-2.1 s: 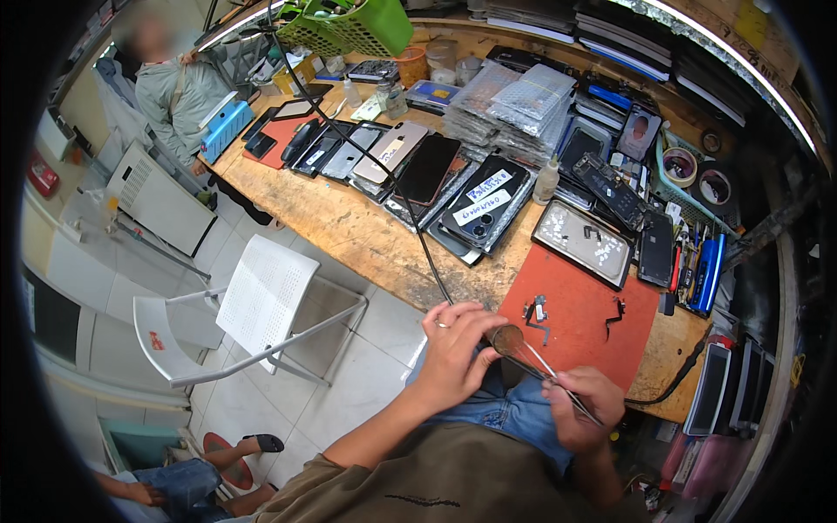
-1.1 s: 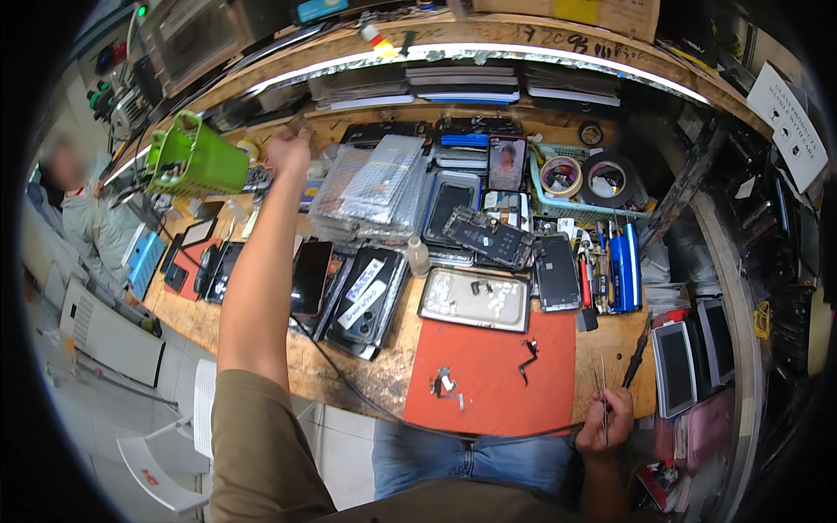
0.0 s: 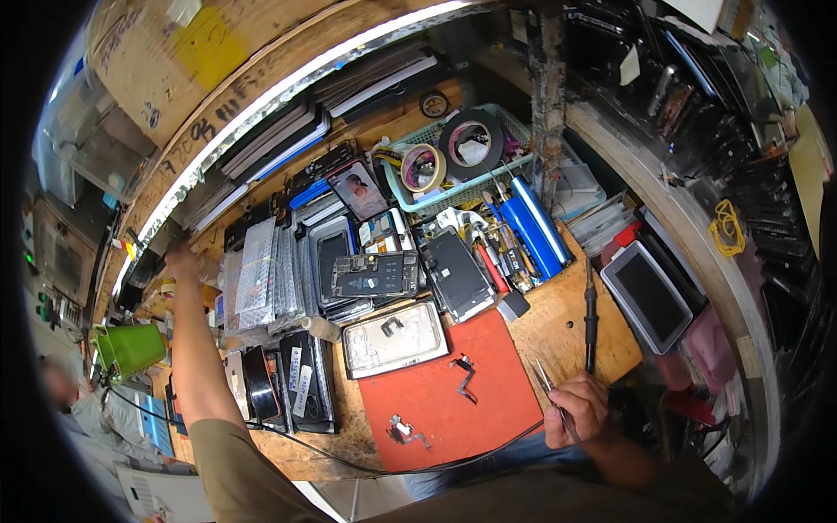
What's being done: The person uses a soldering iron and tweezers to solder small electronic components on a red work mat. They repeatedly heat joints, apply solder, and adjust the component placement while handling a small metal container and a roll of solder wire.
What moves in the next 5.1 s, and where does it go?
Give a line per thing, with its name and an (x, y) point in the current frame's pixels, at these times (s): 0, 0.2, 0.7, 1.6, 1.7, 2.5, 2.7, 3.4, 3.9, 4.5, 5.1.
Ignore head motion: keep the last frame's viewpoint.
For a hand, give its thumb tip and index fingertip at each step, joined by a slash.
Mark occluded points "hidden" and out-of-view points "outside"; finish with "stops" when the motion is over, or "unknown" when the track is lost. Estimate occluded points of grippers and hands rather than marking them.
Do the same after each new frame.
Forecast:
metal tweezers: (555, 401) (555, 399) (550, 395) (524, 426) (506, 436) (476, 436) (570, 344) (512, 303) stops
white cleaning cloth: hidden hidden hidden (466, 385) (453, 404) (323, 479) (333, 461) (369, 421) (349, 417) (344, 413) (344, 413)
black soldering iron: (591, 318) (591, 318) (591, 318) (591, 318) (591, 318) (591, 318) (591, 318) (601, 304) (608, 345) (479, 424) (484, 424)
left hand: (179, 235)/(174, 238) (160, 243)/(160, 247) (447, 223)/(433, 221) (438, 392)/(435, 391) (424, 416)/(421, 406) (327, 468)/(327, 472) (323, 456)/(322, 454) (360, 409)/(354, 407) (355, 419)/(334, 408) (408, 427)/(393, 422) (394, 415)/(391, 413)
right hand: (551, 407)/(556, 394) (547, 402)/(555, 390) (544, 400)/(551, 386) (517, 425)/(510, 416) (500, 435)/(491, 427) (500, 422)/(484, 432) (539, 334)/(539, 321) (612, 334)/(595, 321) (597, 370)/(603, 351) (489, 429)/(482, 420) (492, 436)/(491, 423)

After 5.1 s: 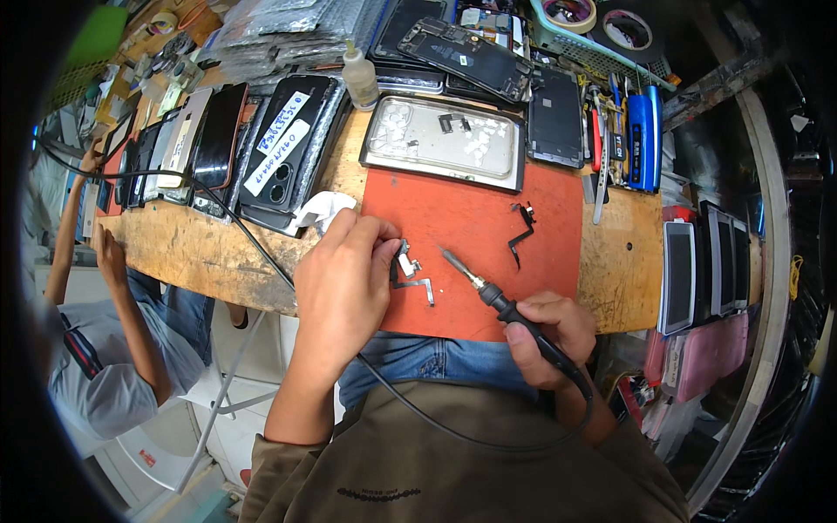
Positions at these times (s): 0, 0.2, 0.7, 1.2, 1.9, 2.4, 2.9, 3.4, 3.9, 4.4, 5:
black soldering iron: (504, 306) (502, 312) (505, 318) (498, 322) (475, 322) stops
left hand: (391, 243)/(386, 239) (386, 246)/(381, 242) (384, 242)/(376, 237) (374, 238)/(378, 231) (383, 253)/(383, 239) (387, 251)/(386, 246) (386, 245)/(386, 245) stops
right hand: (506, 326)/(519, 309) (500, 333)/(513, 315) (495, 328)/(509, 317) (498, 333)/(501, 316) (484, 336)/(474, 324) (482, 337)/(474, 328) stops

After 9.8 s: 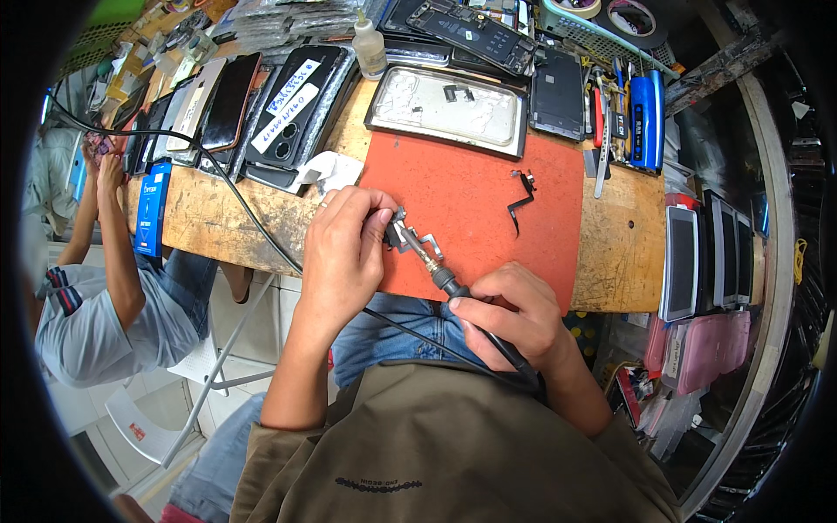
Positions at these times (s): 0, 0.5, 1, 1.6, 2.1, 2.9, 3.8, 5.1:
black soldering iron: (458, 292) (499, 269) (654, 270) (654, 242) stops
grey-black sensor flex cable: (402, 245) (406, 243) (400, 238) (281, 284) (293, 297) (408, 204) (410, 192) (410, 192)
small silver earpiece speaker: (403, 229) (402, 224) (402, 224) (402, 224) (407, 226) (476, 259) (457, 259) (457, 259)
left hand: (383, 212)/(383, 212) (376, 214)/(377, 215) (367, 212)/(368, 212) (249, 267)/(255, 265) (264, 279)/(270, 277) (383, 167)/(388, 169) (446, 288)/(445, 272) (453, 282)/(459, 270)
right hand: (469, 318)/(454, 306) (491, 291)/(498, 277) (639, 271)/(654, 260) (597, 269)/(605, 249) (411, 241)/(422, 231) (475, 276)/(491, 260) (481, 292)/(494, 278) (594, 66)/(594, 65)

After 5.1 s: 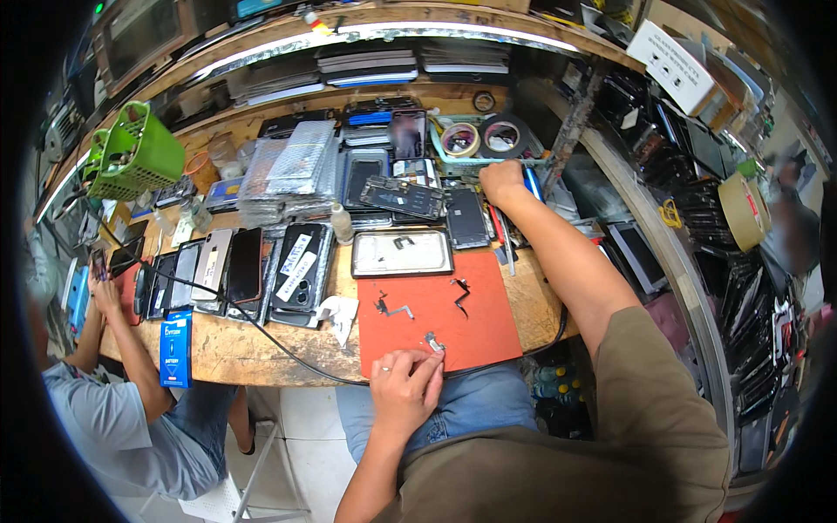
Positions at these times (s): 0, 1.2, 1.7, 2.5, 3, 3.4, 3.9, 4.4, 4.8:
small clear squeeze bottle: (341, 224) (338, 220) (487, 324) (421, 292) (330, 217) (336, 223) stops
blue toothbrush: hidden (518, 238) (542, 315) (529, 325) (530, 320) (527, 313) (455, 340) (466, 340) (464, 340)
left hand: (437, 367)/(439, 356) (344, 225)/(323, 212) (468, 342)/(484, 315) (412, 304)/(415, 270) (336, 226)/(319, 204) (330, 220)/(309, 197) (431, 380)/(439, 355) (434, 387)/(440, 356) (431, 388)/(439, 359)
right hand: (489, 183)/(490, 182) (508, 236)/(502, 222) (553, 316)/(551, 308) (538, 331)/(534, 323) (539, 328)/(536, 324) (535, 320)/(532, 311) (455, 348)/(445, 344) stops

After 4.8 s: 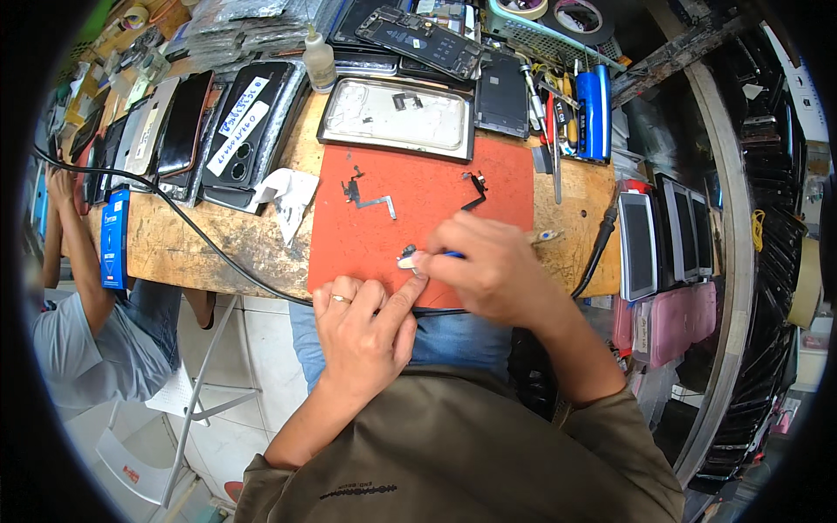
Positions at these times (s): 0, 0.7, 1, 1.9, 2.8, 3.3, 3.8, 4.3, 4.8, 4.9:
metal tweezers: (556, 171) (556, 171) (556, 171) (556, 171) hidden hidden (561, 147) (599, 195) (578, 240) (606, 247)
blue toothbrush: (458, 255) (552, 206) (589, 167) stops
left hand: (401, 313)/(419, 280) (402, 313)/(424, 280) (397, 310)/(420, 279) (395, 308)/(418, 276) (392, 300)/(402, 265) (402, 299)/(412, 271) (408, 299)/(417, 272) (405, 300)/(415, 272) (400, 310)/(409, 282) (351, 287)/(353, 266)
right hand: (437, 274)/(429, 265) (540, 200)/(532, 184) (569, 139)/(578, 123) (622, 230)/(626, 220) (562, 212)/(573, 192) (569, 158)/(584, 144) (553, 169)/(569, 172) (610, 192)/(604, 190) (547, 213)/(556, 199) (589, 225)/(598, 210)

